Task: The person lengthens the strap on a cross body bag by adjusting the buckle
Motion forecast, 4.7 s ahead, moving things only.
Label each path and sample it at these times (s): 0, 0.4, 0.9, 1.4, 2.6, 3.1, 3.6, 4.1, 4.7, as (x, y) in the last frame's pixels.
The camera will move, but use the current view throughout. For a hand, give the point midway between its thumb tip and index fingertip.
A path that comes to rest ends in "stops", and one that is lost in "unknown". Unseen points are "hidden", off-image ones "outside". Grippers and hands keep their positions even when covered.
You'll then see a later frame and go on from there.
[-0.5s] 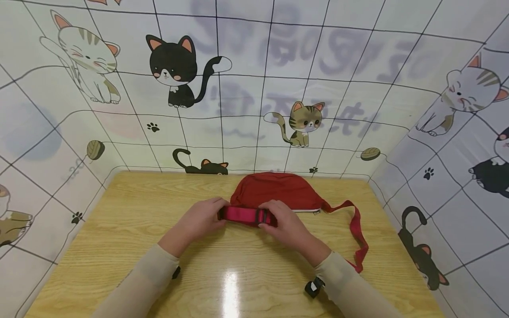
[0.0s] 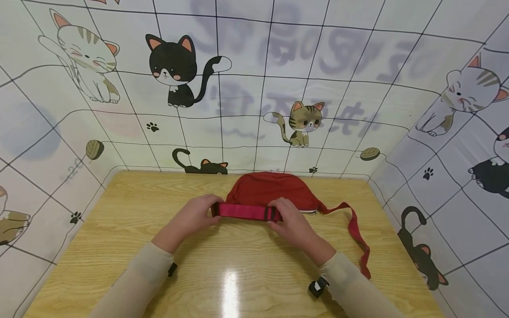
left hand: (224, 212) (223, 213) (220, 214) (217, 214) (218, 219) (217, 217) (217, 215) (213, 216) (207, 214)
right hand: (271, 216) (270, 213) (274, 214) (275, 217) (266, 231) (271, 230) (275, 229) (273, 229) (262, 239)

